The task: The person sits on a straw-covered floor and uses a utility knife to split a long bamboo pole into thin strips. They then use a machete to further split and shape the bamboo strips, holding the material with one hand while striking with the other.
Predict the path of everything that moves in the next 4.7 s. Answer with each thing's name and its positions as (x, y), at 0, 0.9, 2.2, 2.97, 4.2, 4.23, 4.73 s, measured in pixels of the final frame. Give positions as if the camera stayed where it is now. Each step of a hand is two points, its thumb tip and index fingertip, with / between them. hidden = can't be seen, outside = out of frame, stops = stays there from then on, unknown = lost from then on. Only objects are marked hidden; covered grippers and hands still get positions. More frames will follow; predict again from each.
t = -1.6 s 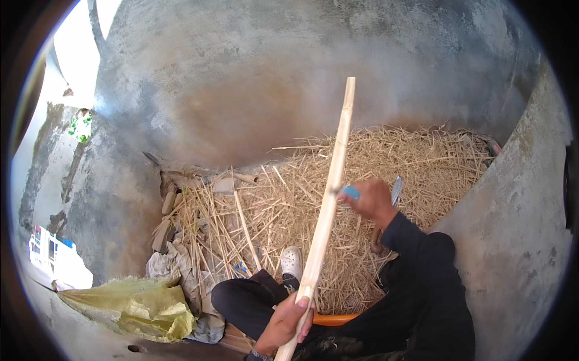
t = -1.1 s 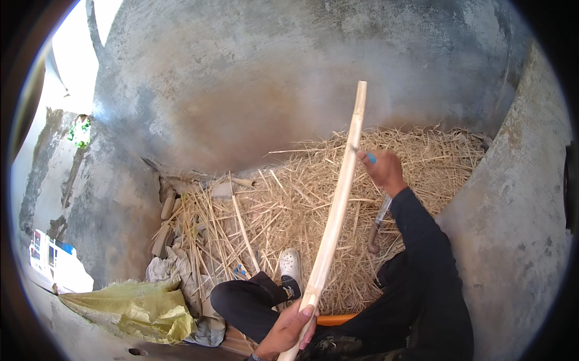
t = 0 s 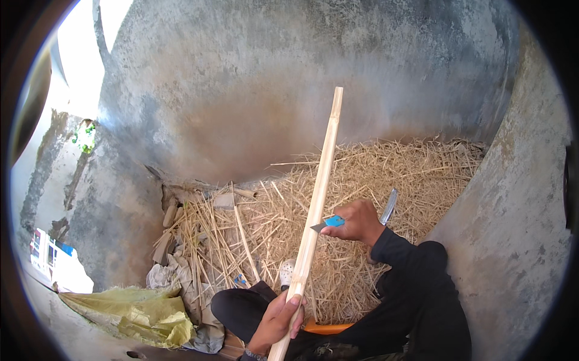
long bamboo strip: (312, 227) (345, 238) (323, 221) (316, 205) (334, 217) (332, 217) (312, 217)
blue utility knife: (333, 222) (393, 149) (352, 176) (356, 181) (380, 156) (380, 162) (329, 233)
left hand: (295, 297)/(304, 303) (314, 320)/(320, 325) (305, 311)/(310, 306) (302, 299)/(307, 300) (313, 306)/(318, 308) (311, 304)/(317, 307) (297, 294)/(305, 300)
right hand: (317, 235)/(343, 228) (382, 144)/(392, 163) (339, 186)/(362, 184) (343, 181)/(356, 191) (367, 154)/(385, 171) (364, 160)/(382, 175) (320, 244)/(342, 231)

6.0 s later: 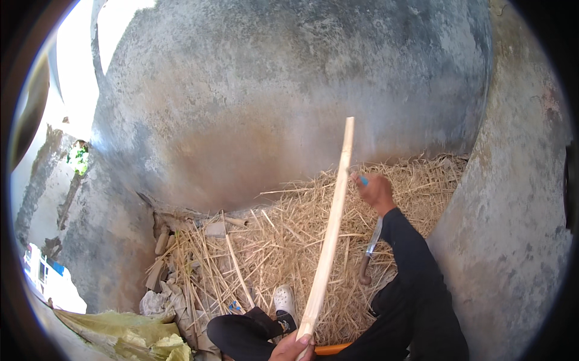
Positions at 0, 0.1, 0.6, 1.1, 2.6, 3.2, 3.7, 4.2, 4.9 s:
long bamboo strip: (330, 242) (342, 248) (313, 239) (300, 243) (243, 171) (226, 179) (215, 184) (212, 228) (176, 228)
blue utility knife: (363, 180) (381, 170) (336, 223) (322, 242) (323, 277) (337, 281) stops
machete with wooden handle: (373, 244) (373, 244) (373, 244) (373, 244) (373, 244) (346, 234) (354, 240) (329, 287) (187, 278)
left hand: (310, 339)/(313, 345) (313, 339)/(316, 344) (298, 326)/(305, 330) (297, 324)/(301, 328) (273, 235)/(275, 236) (262, 219)/(263, 215) (248, 220)/(250, 218) (197, 202)/(202, 200) (116, 119)/(126, 146)
right hand: (355, 176)/(368, 191) (367, 165)/(377, 184) (319, 236)/(341, 236) (316, 238)/(339, 232) (320, 281)/(334, 280) (362, 263)/(371, 260) (367, 260)/(375, 258) (357, 278)/(360, 278) (223, 317)/(229, 306)

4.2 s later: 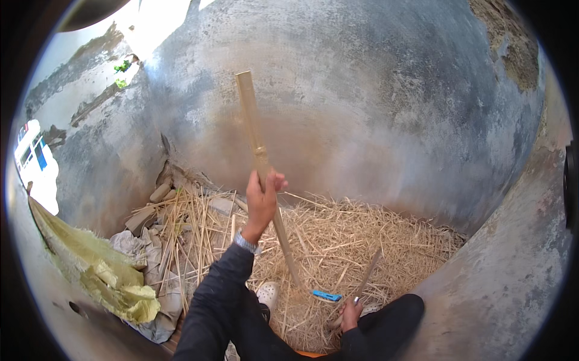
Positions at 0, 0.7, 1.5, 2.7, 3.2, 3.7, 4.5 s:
long bamboo strip: (271, 200) (282, 184) (305, 206) (310, 204) (306, 207) (315, 219) (331, 216)
machete with wooden handle: (364, 284) (295, 232) (300, 238) (378, 223) (328, 197) (312, 236) (353, 222)
left hand: (272, 171)/(273, 172) (284, 58)/(281, 87) (313, 69)/(293, 74) (322, 92)/(303, 72) (313, 82)/(283, 67) (318, 77)/(304, 76) (355, 99)/(336, 79)
right hand: (347, 298)/(349, 299) (271, 285)/(274, 277) (292, 300)/(299, 287) (345, 289)/(357, 275) (313, 301)/(324, 288) (309, 309)/(320, 299) (329, 311)/(339, 298)

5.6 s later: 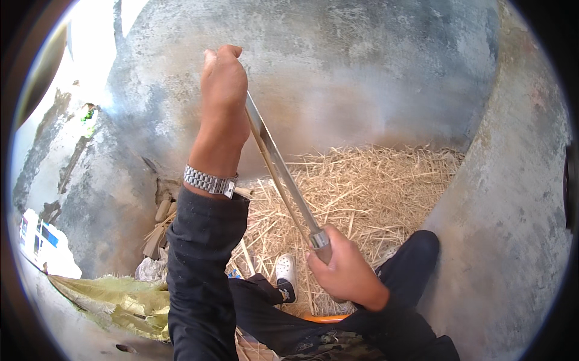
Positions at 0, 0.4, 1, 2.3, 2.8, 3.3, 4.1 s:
long bamboo strip: (272, 171) (254, 166) (248, 161) (271, 158) (259, 169) (255, 173) (243, 179)
machete with wooden handle: (289, 185) (269, 190) (264, 186) (290, 183) (266, 171) (275, 195) (262, 198)
left hand: (236, 49)/(223, 58) (212, 73)/(209, 57) (212, 78)/(209, 57) (293, 191)/(291, 188) (285, 198)/(284, 200) (280, 200)/(283, 208) (276, 208)/(279, 218)
right hand: (309, 255)/(315, 240) (287, 265)/(296, 250) (292, 267)/(298, 250) (305, 246)/(309, 236) (296, 256)/(301, 238) (297, 260)/(300, 240) (294, 262)/(296, 245)

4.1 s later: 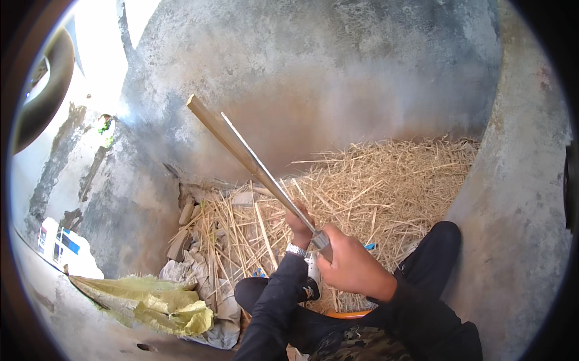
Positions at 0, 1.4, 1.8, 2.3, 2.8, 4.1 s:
long bamboo strip: (264, 179) (251, 176) (254, 175) (258, 172) (263, 176) (266, 180)
machete with wooden handle: (282, 194) (269, 205) (273, 202) (271, 196) (272, 205) (318, 238)
left hand: (298, 205)/(301, 215) (156, 87)/(184, 110) (156, 84)/(182, 108) (164, 79)/(189, 107) (167, 78)/(194, 107) (161, 87)/(180, 112)
right hand: (315, 256)/(317, 239) (299, 263)/(304, 248) (305, 266)/(310, 249) (305, 256)/(308, 241) (302, 259)/(304, 240) (326, 279)/(331, 271)

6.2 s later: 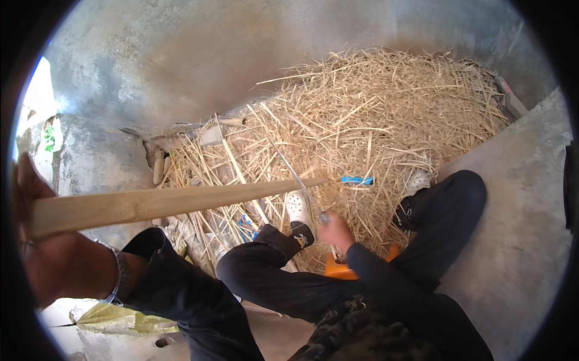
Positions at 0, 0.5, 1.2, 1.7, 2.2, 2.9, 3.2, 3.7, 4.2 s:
long bamboo strip: hidden hidden (195, 187) (179, 193) (162, 217) (171, 166) (155, 135) (181, 227) (161, 221)
machete with wooden handle: (304, 188) (285, 193) (338, 205) (240, 198) (213, 214) (193, 214) (224, 182) (289, 209) (236, 198)
right hand: (312, 228)/(314, 219) (304, 233)/(305, 223) (340, 232)/(343, 228) (268, 259)/(274, 241) (262, 280)/(261, 260) (258, 297)/(258, 275) (273, 293)/(274, 266) (303, 274)/(307, 250) (289, 287)/(289, 266)

